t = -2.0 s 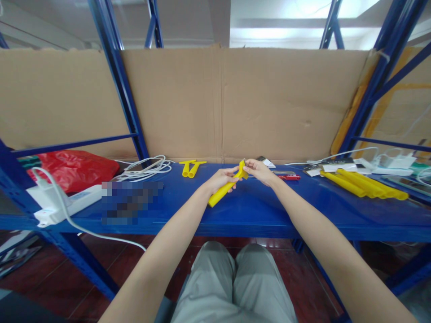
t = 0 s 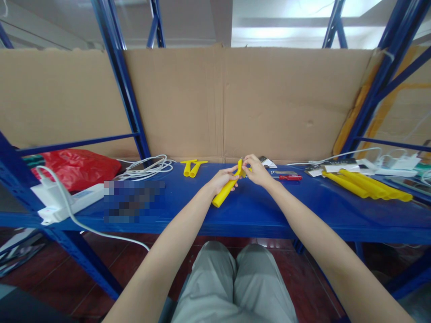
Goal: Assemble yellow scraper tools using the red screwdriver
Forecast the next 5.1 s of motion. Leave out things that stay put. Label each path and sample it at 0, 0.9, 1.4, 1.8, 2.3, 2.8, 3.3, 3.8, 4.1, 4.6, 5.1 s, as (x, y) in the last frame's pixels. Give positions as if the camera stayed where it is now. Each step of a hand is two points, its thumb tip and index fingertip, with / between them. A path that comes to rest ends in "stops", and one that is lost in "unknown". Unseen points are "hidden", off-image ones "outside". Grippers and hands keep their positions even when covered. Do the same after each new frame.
left hand: (240, 177)/(240, 164) (241, 179)/(244, 166) (242, 179)/(245, 167) (243, 178)/(244, 165) (238, 176)/(238, 162) (240, 176)/(239, 163) (238, 179)/(240, 166) (240, 178)/(241, 165) (237, 175)/(238, 164) (232, 173)/(235, 159) (233, 173)/(238, 160)

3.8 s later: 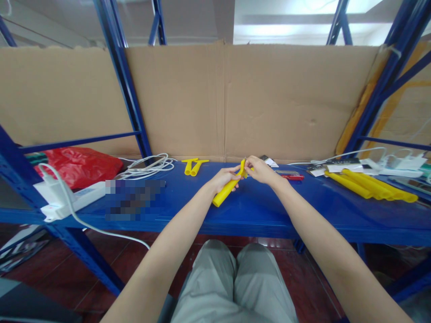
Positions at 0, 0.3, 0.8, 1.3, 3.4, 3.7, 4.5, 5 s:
yellow scraper tool: (228, 188) (226, 186) (222, 182) stops
red-handled screwdriver: (287, 178) (287, 178) (287, 178) (287, 178) (276, 179) (272, 178) (267, 172) (267, 172)
left hand: (241, 177)/(242, 165) (238, 175)/(239, 163) (233, 172)/(236, 158) (234, 172)/(239, 159) (226, 173)/(223, 163) (225, 173)/(221, 162) (231, 173)/(229, 163) (230, 174)/(229, 164)
right hand: (247, 167)/(247, 169) (247, 165)/(248, 166) (244, 159)/(245, 161) (242, 160)/(243, 162) (283, 181)/(284, 181) (280, 180)/(280, 181) (273, 176)/(275, 176) (273, 176)/(275, 176)

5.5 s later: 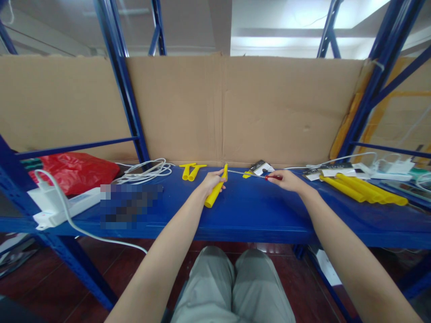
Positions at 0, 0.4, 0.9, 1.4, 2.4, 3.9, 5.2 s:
red-handled screwdriver: (261, 176) (259, 179) (259, 177) (257, 178) (254, 165) stops
right hand: (267, 179)/(267, 180) (268, 187)/(272, 180) (264, 181)/(268, 181) (266, 188)/(272, 180) (269, 153)/(273, 160) (273, 156)/(275, 161) (274, 156)/(275, 160)

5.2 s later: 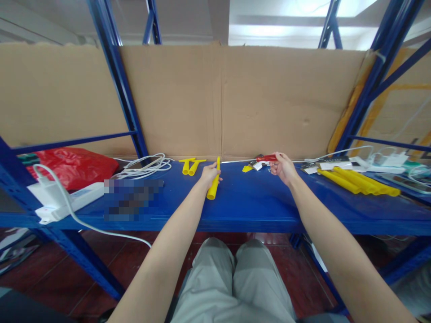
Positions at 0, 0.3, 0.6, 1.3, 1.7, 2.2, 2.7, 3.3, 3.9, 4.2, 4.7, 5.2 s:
right hand: (273, 149)/(274, 154) (276, 152)/(272, 156) (276, 148)/(273, 158) (275, 148)/(273, 158) (276, 148)/(272, 157) (274, 152)/(270, 153) (271, 151)/(270, 158) (265, 166)/(263, 161) (270, 154)/(270, 162) (274, 152)/(269, 156) (269, 155)/(267, 158) (273, 150)/(273, 160)

